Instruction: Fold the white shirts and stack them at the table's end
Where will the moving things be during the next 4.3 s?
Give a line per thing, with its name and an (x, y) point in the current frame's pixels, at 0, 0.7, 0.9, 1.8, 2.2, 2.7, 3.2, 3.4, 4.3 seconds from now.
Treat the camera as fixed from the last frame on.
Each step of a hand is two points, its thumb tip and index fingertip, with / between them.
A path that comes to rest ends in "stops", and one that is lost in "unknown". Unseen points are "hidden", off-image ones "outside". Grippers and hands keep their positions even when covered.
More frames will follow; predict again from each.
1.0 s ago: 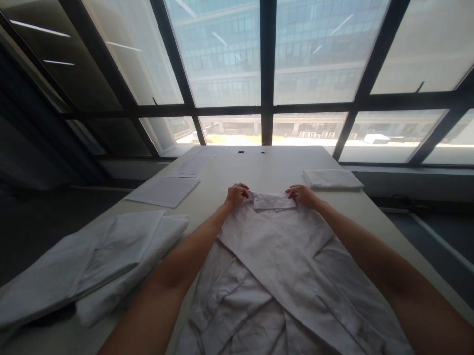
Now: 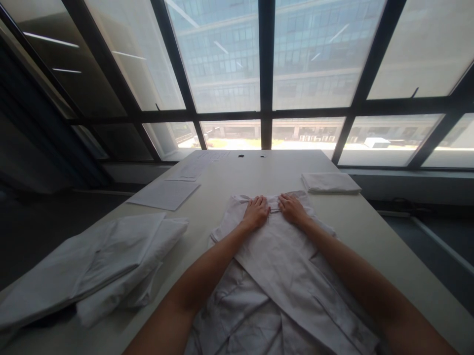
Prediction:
white long-sleeved shirt: (274, 278) (273, 282) (272, 283) (301, 275) (300, 267) (299, 271) (299, 276) (300, 276) (297, 283)
left hand: (270, 207)/(267, 199) (257, 200)/(252, 192) (256, 201)/(251, 193) (262, 209)/(263, 200) (255, 219)/(253, 207) (252, 233)/(252, 217) (264, 297)/(277, 267) outside/(273, 317) (171, 319)/(196, 314)
right hand: (280, 203)/(278, 198) (278, 203)/(279, 194) (279, 201)/(280, 191) (319, 351)/(291, 310) (345, 277)/(327, 255) (335, 264)/(334, 242) (335, 264)/(328, 244) (312, 330)/(298, 297) outside

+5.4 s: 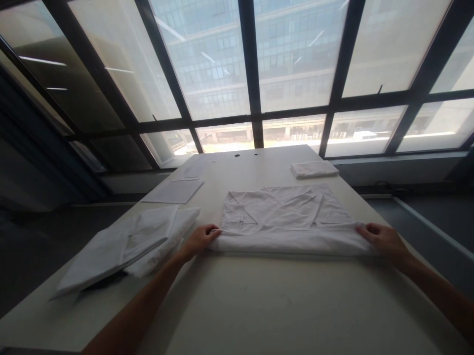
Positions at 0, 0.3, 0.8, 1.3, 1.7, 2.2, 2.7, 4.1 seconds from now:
left hand: (222, 230)/(221, 235) (221, 231)/(218, 236) (221, 234)/(218, 236) (273, 246)/(280, 234) (302, 260)/(304, 239) (303, 261)/(303, 238) (280, 249)/(287, 234) (272, 247)/(278, 232)
right hand: (356, 227)/(362, 235) (351, 222)/(356, 229) (351, 223)/(355, 221) (357, 214)/(356, 208) (290, 234)/(284, 221) (296, 232)/(294, 220) (299, 231)/(301, 218) (330, 225)/(331, 214)

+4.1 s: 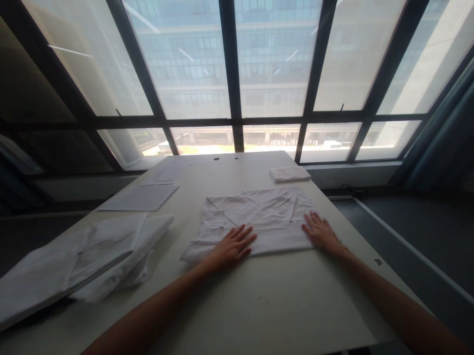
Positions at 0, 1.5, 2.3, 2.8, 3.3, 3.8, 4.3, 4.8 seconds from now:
white long-sleeved shirt: (259, 224) (260, 230) stops
left hand: (251, 251)/(257, 236) (219, 207)/(217, 200) (215, 204)/(215, 202) (210, 204)/(214, 202) (202, 225)/(211, 224) (198, 227)/(208, 225) (249, 230)/(256, 228) (247, 231)/(252, 231)
right hand: (304, 226)/(305, 216) (295, 199)/(293, 194) (292, 192)/(288, 191) (302, 191)/(301, 193) (313, 213)/(308, 213) (315, 215)/(311, 215) stops

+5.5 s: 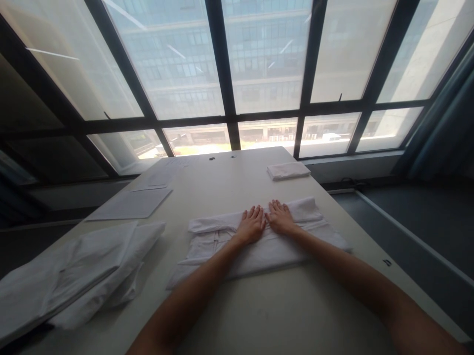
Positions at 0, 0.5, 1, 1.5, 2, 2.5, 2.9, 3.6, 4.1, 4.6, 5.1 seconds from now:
white long-sleeved shirt: (256, 237) (256, 236) (258, 235) (263, 234) (263, 236) (251, 246) (247, 245) (241, 247) (235, 248) (234, 246) (239, 249)
left hand: (265, 221)/(263, 210) (266, 221)/(265, 210) (266, 222)/(265, 211) (245, 227)/(240, 214) (218, 230)/(216, 219) (219, 240)/(217, 226) (239, 236)/(247, 223) (233, 238)/(241, 225) (227, 248)/(223, 234) (230, 220)/(229, 210) (231, 215)/(232, 206)
right hand: (268, 213)/(270, 204) (303, 199)/(307, 191) (274, 213)/(276, 205) (282, 212)/(284, 203) (281, 212)/(283, 202) (267, 212)/(265, 202) (268, 203)/(267, 195) (265, 247)/(267, 229) (255, 226)/(245, 216) (237, 220)/(242, 207) (229, 240)/(228, 225)

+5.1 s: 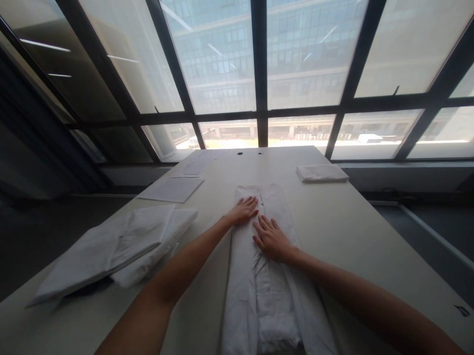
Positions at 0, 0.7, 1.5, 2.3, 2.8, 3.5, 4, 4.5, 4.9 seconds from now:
white long-sleeved shirt: (263, 247) (263, 243) (265, 244) (268, 223) stops
left hand: (258, 211)/(258, 202) (273, 204)/(277, 197) (260, 245)/(258, 228) (271, 230)/(269, 214) (270, 248)/(271, 226) (246, 312)/(260, 273) (231, 282)/(256, 278) (247, 282)/(260, 256) (250, 274)/(261, 252)
right hand: (255, 236)/(254, 221) (253, 237)/(252, 223) (271, 238)/(270, 223) (272, 225)/(269, 213) (282, 248)/(269, 237) (310, 312)/(292, 272) (320, 279)/(294, 277) (316, 282)/(293, 263) (308, 274)/(294, 262)

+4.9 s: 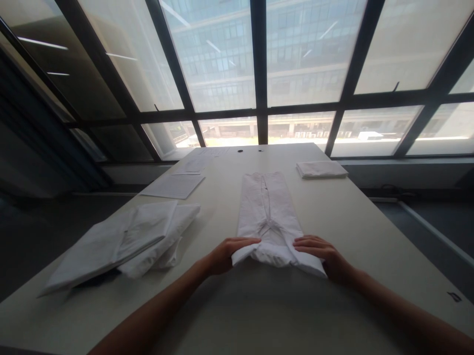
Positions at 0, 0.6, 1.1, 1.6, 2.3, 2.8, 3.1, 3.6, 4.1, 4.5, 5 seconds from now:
left hand: (251, 263)/(262, 243) (254, 222)/(256, 222) (251, 221)/(245, 210) (278, 252)/(277, 230) (257, 219)/(255, 222) (286, 240)/(289, 224) (282, 242)/(287, 222) (251, 220)/(254, 210) (270, 248)/(278, 230) (261, 282)/(269, 252) (257, 283)/(266, 272)
right hand: (307, 263)/(294, 252) (288, 215)/(290, 220) (296, 218)/(297, 213) (280, 228)/(279, 215) (288, 213)/(289, 214) (290, 211)/(289, 206) (270, 229)/(268, 215) (273, 229)/(275, 214) (280, 230)/(276, 215) (279, 230)/(275, 215) (284, 226)/(280, 214)

